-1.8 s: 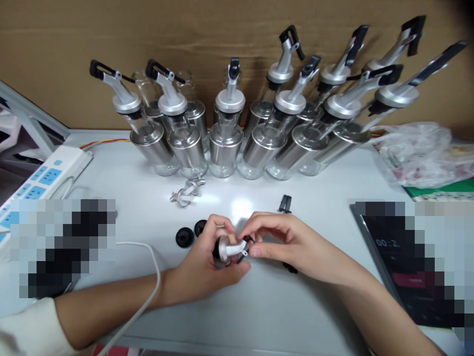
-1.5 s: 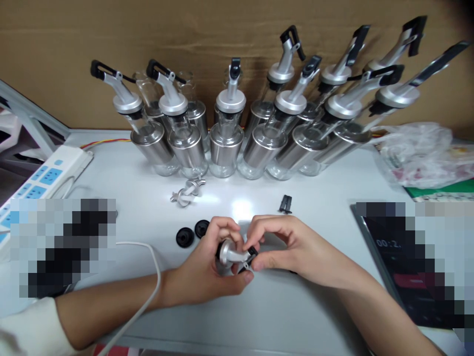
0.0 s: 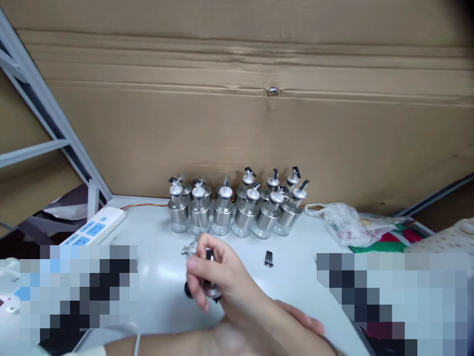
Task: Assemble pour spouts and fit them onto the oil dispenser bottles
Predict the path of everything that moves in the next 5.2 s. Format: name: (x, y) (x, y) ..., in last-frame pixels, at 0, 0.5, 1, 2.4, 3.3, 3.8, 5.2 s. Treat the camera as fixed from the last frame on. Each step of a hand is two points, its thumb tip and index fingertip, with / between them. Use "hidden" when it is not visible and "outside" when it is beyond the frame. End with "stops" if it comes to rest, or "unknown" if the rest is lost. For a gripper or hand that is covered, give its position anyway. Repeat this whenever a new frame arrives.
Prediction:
silver pour spout with black lever and stopper: (211, 282) (247, 196) hidden (271, 231) (270, 234) (271, 241) (259, 234)
glass oil bottle with steel sleeve: hidden hidden hidden (258, 305) (257, 306) (256, 310) (255, 295)
left hand: (263, 277)/(300, 321) (268, 304)/(265, 354) (262, 329)/(270, 335) (276, 345)/(276, 330) (270, 338)/(267, 324) (271, 344)/(269, 322) (260, 305)/(255, 278)
right hand: (184, 259)/(203, 258) (225, 190)/(228, 192) (232, 182)/(226, 183) (274, 212)/(274, 219) (276, 209)/(271, 221) (272, 223)/(273, 229) (245, 237)/(240, 223)

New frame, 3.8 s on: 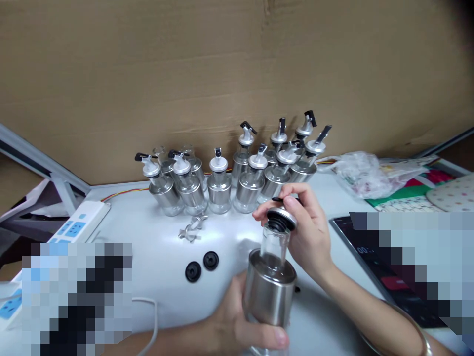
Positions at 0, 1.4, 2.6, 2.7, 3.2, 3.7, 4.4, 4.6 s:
silver pour spout with black lever and stopper: (281, 216) (265, 212) (220, 159) stops
glass oil bottle with steel sleeve: (269, 293) (266, 278) (220, 191) stops
silver pour spout body: (197, 223) (197, 223) (197, 223) (197, 223) (197, 223) (200, 228) (247, 245) (244, 246)
left hand: (295, 349)/(286, 308) (275, 302)/(263, 259) (278, 287)/(272, 278) (279, 288)/(273, 278) (277, 284)/(270, 282) (270, 274)/(269, 278) (245, 254)/(259, 272) (252, 255)/(263, 270)
right hand: (283, 195)/(285, 202) (248, 221)/(239, 204) (214, 170)/(205, 153) (212, 180)/(204, 169) (201, 227)/(202, 227) (204, 228)/(206, 231) (258, 240)/(258, 248) (255, 247)/(256, 255)

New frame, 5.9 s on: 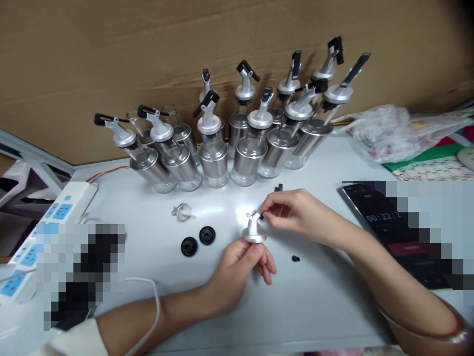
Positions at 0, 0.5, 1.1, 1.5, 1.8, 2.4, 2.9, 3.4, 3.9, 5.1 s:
silver pour spout body: (253, 230) (256, 233) (257, 236) (256, 236) (254, 235) (253, 235) (239, 239) (248, 235) (301, 261) (265, 230)
round black rubber stopper: (207, 235) (207, 235) (207, 235) (207, 235) (207, 235) (207, 235) (207, 235) (219, 218) (245, 217) (259, 242)
small black spout tip cap: (261, 216) (267, 212) (264, 216) (263, 217) (262, 215) (262, 216) (237, 219) (253, 210) (305, 253) (283, 213)
left hand: (263, 242)/(266, 268) (267, 244)/(265, 270) (270, 246)/(271, 273) (267, 245)/(271, 273) (267, 244)/(272, 272) (266, 243)/(272, 271) (281, 265)/(277, 290) (255, 240)/(260, 266) (243, 229)/(258, 242) (250, 241)/(245, 257)
right hand: (268, 217)/(264, 221) (263, 219)/(277, 214) (263, 221)/(262, 214) (264, 222)/(265, 218) (264, 210)/(253, 213) (260, 212)/(248, 227) (232, 212)/(229, 233) (244, 202)/(244, 221) (302, 247)/(293, 260) (282, 206)/(264, 219)

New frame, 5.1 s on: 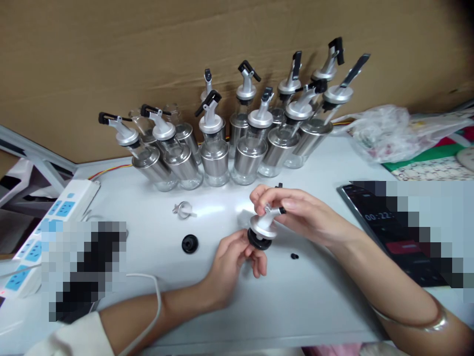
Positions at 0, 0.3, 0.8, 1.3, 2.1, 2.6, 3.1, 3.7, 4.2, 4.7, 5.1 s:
silver pour spout body: (264, 224) (259, 227) (257, 232) (255, 233) (262, 223) (267, 218) (268, 226) (266, 220) (264, 224) stops
round black rubber stopper: (258, 240) (254, 237) (250, 241) (250, 235) (250, 227) (257, 225) (256, 224) (253, 218) (252, 221) stops
small black spout tip cap: (282, 210) (279, 219) (274, 225) (272, 231) (283, 222) (288, 210) hidden hidden hidden hidden hidden
left hand: (249, 238)/(245, 254) (247, 236)/(243, 254) (240, 226)/(240, 254) (246, 226)/(254, 243) (245, 232)/(238, 239) (250, 225)/(249, 245) (247, 223)/(251, 241) (242, 220)/(246, 234) (249, 222)/(247, 235) (255, 226)/(253, 238) (255, 226)/(256, 238)
right hand: (281, 204)/(263, 217) (273, 215)/(263, 223) (270, 220)/(258, 231) (272, 229)/(257, 234) (274, 221)/(253, 219) (267, 201)/(254, 219) (261, 215)/(245, 225) (257, 197)/(242, 215) (261, 196)/(246, 217) (260, 197)/(247, 219) (263, 195)/(250, 220)

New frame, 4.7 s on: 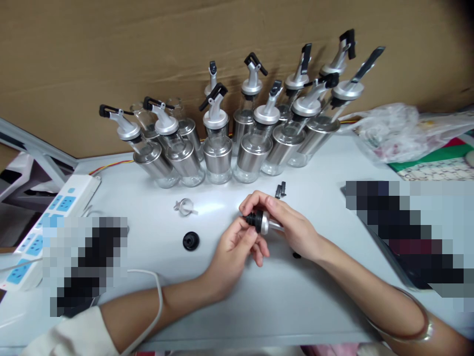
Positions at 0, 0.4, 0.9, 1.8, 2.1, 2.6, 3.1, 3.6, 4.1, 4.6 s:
silver pour spout body: (267, 223) (267, 224) (267, 225) (263, 230) (252, 211) hidden hidden hidden hidden (259, 218)
round black rubber stopper: (254, 220) (256, 220) (257, 222) (253, 230) (249, 222) (256, 228) (256, 233) (257, 234) (257, 233) (253, 224)
left hand: (258, 224)/(256, 236) (258, 224)/(259, 237) (256, 225)/(259, 237) (247, 231)/(255, 228) (250, 229)/(248, 221) (251, 230)/(254, 226) (255, 236)/(255, 238) (256, 236)/(256, 244) (255, 231)/(249, 240) (251, 227)/(252, 221)
right hand: (265, 196)/(250, 218) (267, 193)/(253, 218) (269, 192)/(252, 220) (255, 202)/(243, 218) (249, 228)/(239, 220) (255, 237)/(247, 234) (262, 248)/(248, 241) (262, 248)/(248, 242) (255, 245)/(250, 243) (262, 241)/(248, 222)

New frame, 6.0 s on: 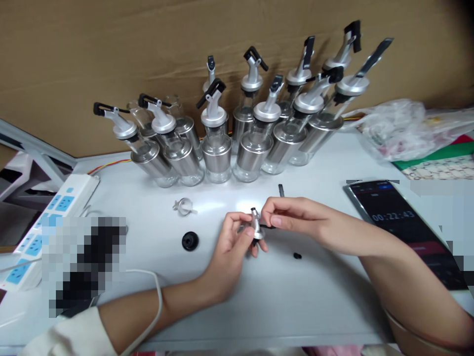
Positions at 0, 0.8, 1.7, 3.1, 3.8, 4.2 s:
silver pour spout body: (256, 225) (258, 228) (256, 228) (247, 221) (248, 217) (249, 221)
black spout lever: (267, 226) (264, 224) (264, 228) (253, 221) (252, 217) (255, 215)
left hand: (253, 224)/(251, 225) (263, 232)/(248, 224) (264, 233)/(245, 217) (253, 222)/(240, 214) (251, 222)/(245, 209) (258, 226)/(244, 209)
right hand: (264, 220)/(270, 234) (258, 208)/(259, 221) (252, 216)/(267, 217) (247, 205)/(244, 216) (251, 200)/(250, 201) (250, 203)/(254, 213)

